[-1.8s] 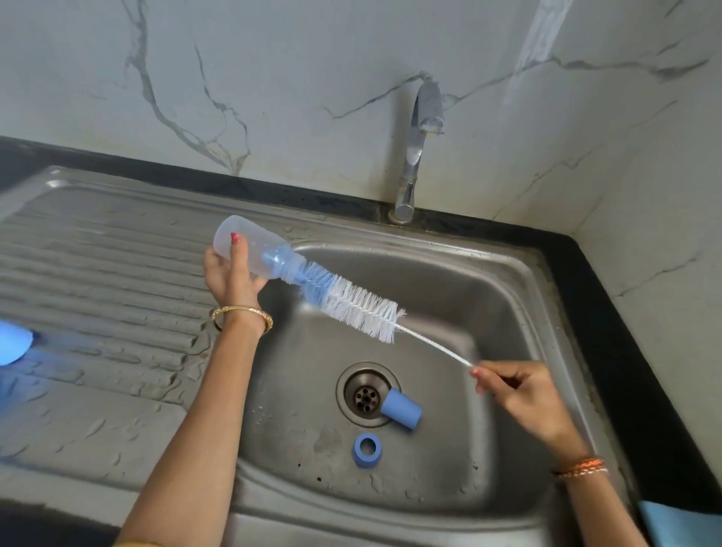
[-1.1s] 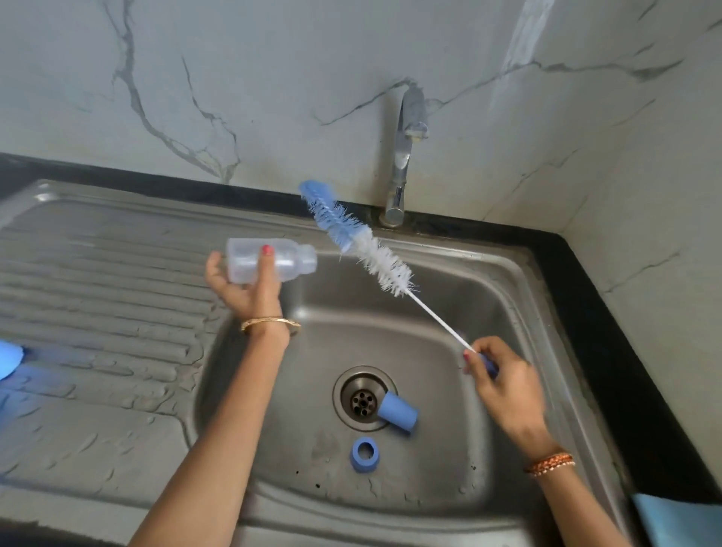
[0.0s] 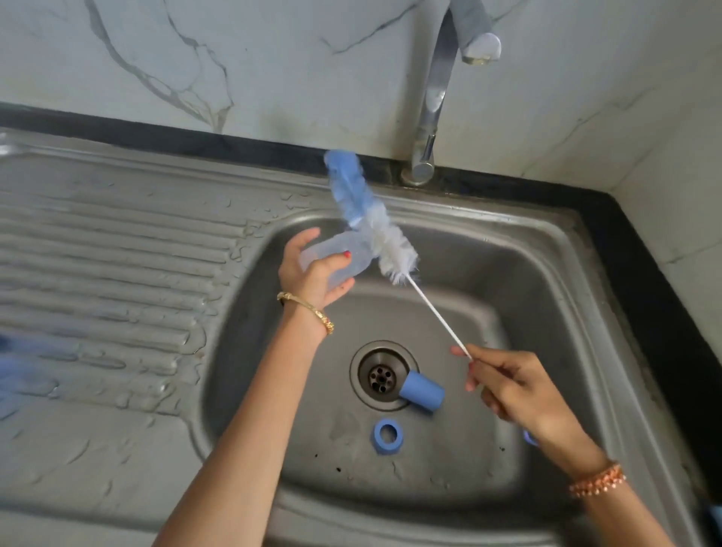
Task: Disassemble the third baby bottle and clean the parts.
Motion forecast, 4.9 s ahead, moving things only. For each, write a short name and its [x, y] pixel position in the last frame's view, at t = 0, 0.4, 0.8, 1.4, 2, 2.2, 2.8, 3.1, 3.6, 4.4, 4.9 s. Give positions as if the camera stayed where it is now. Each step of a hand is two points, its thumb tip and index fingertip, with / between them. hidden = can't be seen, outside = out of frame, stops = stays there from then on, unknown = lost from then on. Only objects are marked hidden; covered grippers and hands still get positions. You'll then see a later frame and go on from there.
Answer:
clear plastic baby bottle: [338, 254] [344, 255] [342, 253] [311, 241] [310, 247] [313, 246] [321, 249] [321, 250] [332, 247] [325, 244] [333, 246]
blue and white bottle brush: [400, 266] [384, 241] [373, 221] [365, 241] [356, 251] [355, 251] [366, 248] [362, 251] [371, 243] [367, 239] [366, 231]
left hand: [346, 254]/[325, 233] [344, 244]/[326, 236] [287, 219]/[320, 245] [302, 236]/[287, 233] [298, 230]/[292, 233] [302, 227]/[292, 232] [329, 241]/[309, 227] [313, 236]/[313, 231] [334, 275]/[314, 237] [345, 272]/[316, 231] [342, 236]/[320, 231]
right hand: [471, 363]/[447, 349] [438, 339]/[420, 347] [417, 335]/[406, 347] [422, 339]/[410, 354] [416, 343]/[405, 360] [419, 348]/[407, 362] [423, 346]/[410, 361] [419, 344]/[402, 356] [423, 339]/[407, 352] [422, 344]/[409, 357] [426, 328]/[403, 331]

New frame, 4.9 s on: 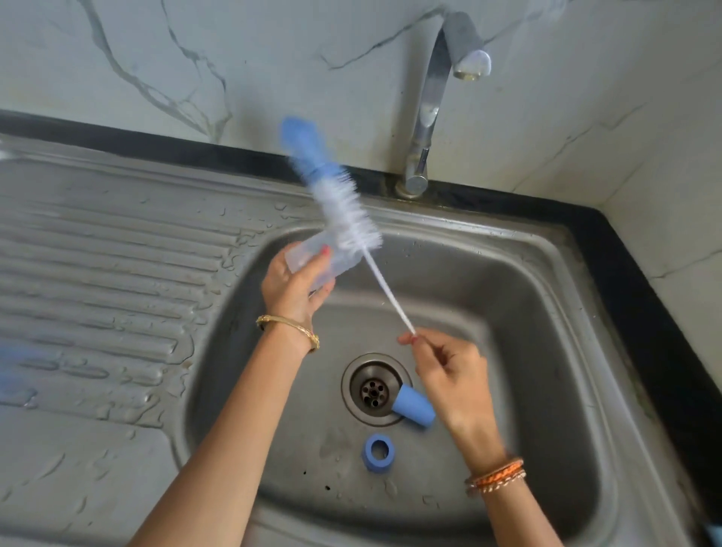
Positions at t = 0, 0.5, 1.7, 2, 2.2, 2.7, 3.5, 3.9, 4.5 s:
clear plastic baby bottle: [326, 255] [301, 260] [287, 253] [314, 262] [331, 288] hidden hidden [321, 405] [321, 405]
blue and white bottle brush: [360, 240] [333, 253] [335, 288] [346, 247] [356, 242] [352, 270] [367, 258] [376, 252] [393, 243]
blue bottle screw ring: [378, 452] [378, 452] [378, 452] [378, 452] [378, 452] [378, 452] [378, 452] [389, 455] [364, 322]
left hand: [336, 245]/[313, 240] [256, 238]/[295, 250] [254, 253]/[296, 253] [290, 249]/[304, 262] [329, 277]/[304, 282] [338, 365]/[327, 330] [369, 401]/[369, 357] [380, 441]/[392, 418] [378, 334]/[365, 312]
right hand: [419, 338]/[396, 342] [406, 337]/[390, 332] [393, 364]/[375, 382] [401, 343]/[385, 356] [409, 335]/[389, 343] [423, 329]/[419, 343] [433, 328]/[430, 353] [436, 328]/[424, 337] [450, 310]/[457, 353]

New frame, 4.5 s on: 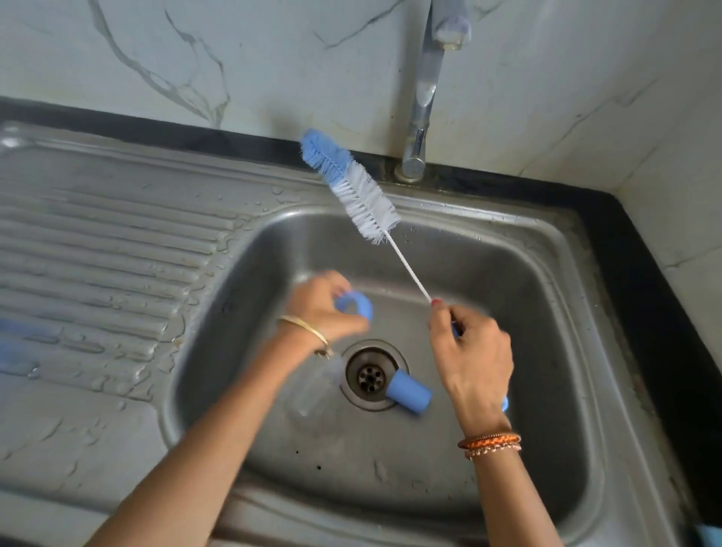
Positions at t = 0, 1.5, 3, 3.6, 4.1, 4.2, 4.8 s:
blue and white bottle brush: [381, 227] [333, 271] [321, 274] [331, 267] [316, 293] [330, 289] [340, 283]
blue bottle screw ring: [354, 307] [194, 211] [185, 200] [189, 208] [185, 205] [199, 209] [205, 205]
left hand: [369, 319]/[357, 297] [178, 192]/[191, 199] [175, 185]/[177, 189] [172, 187]/[185, 193] [177, 190]/[186, 195] [185, 191]/[197, 195] [188, 192]/[205, 194]
right hand: [439, 296]/[444, 339] [409, 322]/[431, 357] [409, 315]/[416, 327] [411, 315]/[426, 329] [395, 343]/[401, 374] [412, 326]/[414, 350] [412, 333]/[412, 352]

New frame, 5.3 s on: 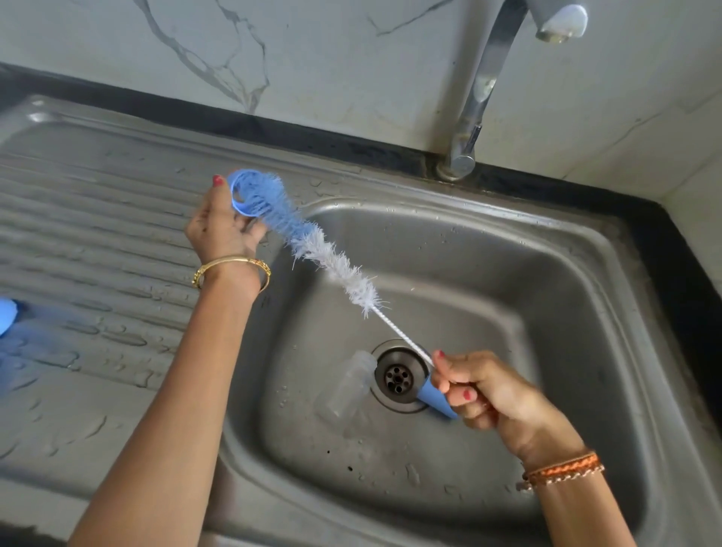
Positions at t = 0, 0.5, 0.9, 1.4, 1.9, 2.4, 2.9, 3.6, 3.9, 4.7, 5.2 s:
blue and white bottle brush: [365, 299] [424, 277] [377, 253] [366, 279] [348, 293] [347, 288] [370, 271] [420, 253] [416, 263] [432, 271] [426, 274]
blue bottle screw ring: [248, 193] [227, 202] [312, 216] [320, 227] [317, 224] [325, 225] [330, 237] [350, 298] [337, 333] [327, 342] [321, 347]
clear silicone bottle nipple: [355, 424] [355, 424] [355, 424] [355, 424] [355, 424] [355, 424] [355, 424] [355, 424] [355, 424] [355, 424] [382, 404]
left hand: [224, 179]/[241, 187] [201, 187]/[218, 192] [287, 190]/[318, 197] [310, 200]/[339, 203] [293, 208]/[334, 202] [299, 210]/[331, 206] [314, 217]/[341, 224] [364, 314]/[343, 284] [350, 345]/[329, 325] [371, 339]/[375, 322] [384, 406]/[389, 390]
right hand: [423, 352]/[444, 388] [464, 335]/[485, 370] [403, 335]/[430, 368] [407, 346]/[437, 387] [388, 360]/[415, 402] [383, 356]/[411, 402] [408, 335]/[436, 379] [454, 314]/[473, 365] [457, 314]/[480, 365] [476, 320]/[477, 361] [468, 317]/[480, 364]

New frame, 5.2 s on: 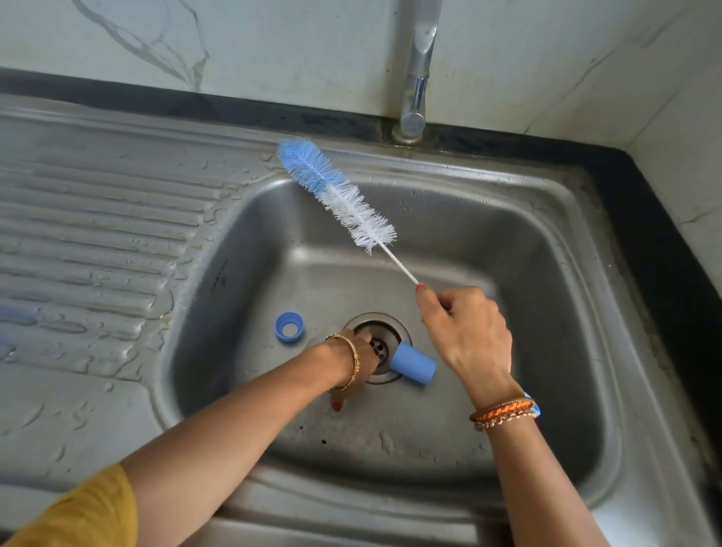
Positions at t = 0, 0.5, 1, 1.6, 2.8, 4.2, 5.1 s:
blue and white bottle brush: [376, 237] [378, 225] [383, 217] [339, 248] [322, 263] [311, 244] [300, 253]
clear silicone bottle nipple: [351, 375] [376, 348] [282, 212] [162, 186] [139, 187] [157, 193] [121, 188]
left hand: [356, 378]/[362, 363] [389, 337]/[378, 342] [301, 223]/[269, 187] [176, 203]/[170, 167] [142, 173]/[117, 148] [136, 163]/[139, 167] [93, 162]/[104, 163]
right hand: [421, 277]/[435, 324] [428, 268]/[428, 309] [432, 263]/[431, 299] [410, 279]/[426, 315] [388, 289]/[421, 335] [411, 282]/[431, 330] [382, 303]/[395, 337]

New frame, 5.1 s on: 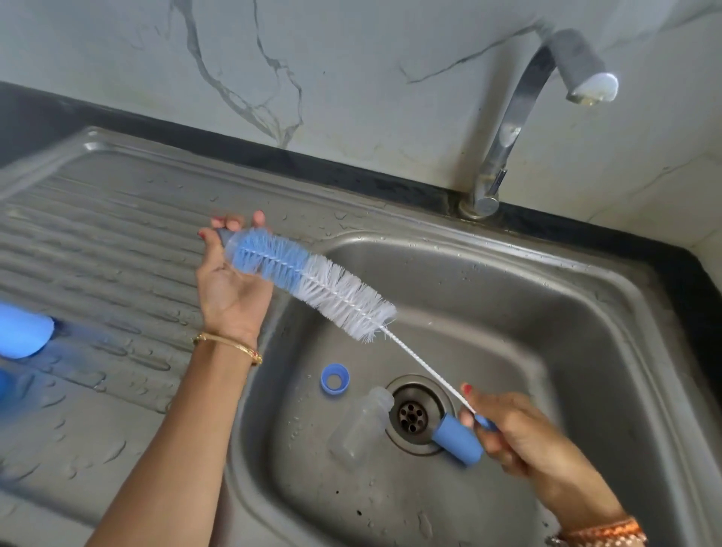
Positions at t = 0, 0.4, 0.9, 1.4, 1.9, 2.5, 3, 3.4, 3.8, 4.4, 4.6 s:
blue and white bottle brush: [375, 320] [387, 304] [362, 343] [379, 324] [412, 301] [398, 317] [439, 278] [419, 294] [424, 295] [442, 277] [442, 267]
clear silicone bottle nipple: [231, 244] [246, 252] [242, 243] [247, 241] [262, 243] [249, 257] [289, 256] [302, 350] [313, 426] hidden hidden
left hand: [212, 219]/[225, 223] [216, 226]/[235, 232] [210, 219]/[225, 223] [214, 216]/[234, 225] [237, 216]/[260, 221] [219, 229]/[233, 231] [278, 227]/[280, 233] [356, 375]/[341, 369] [330, 424]/[319, 405] [415, 398]/[415, 381] [459, 446]/[467, 424]
right hand: [451, 383]/[465, 424] [498, 356]/[502, 371] [447, 400]/[485, 451] [473, 377]/[478, 381] [502, 362]/[492, 399] [492, 367]/[485, 404] [517, 354]/[517, 360] [501, 357]/[495, 362] [504, 355]/[497, 366] [516, 348]/[506, 366] [513, 345]/[504, 368]

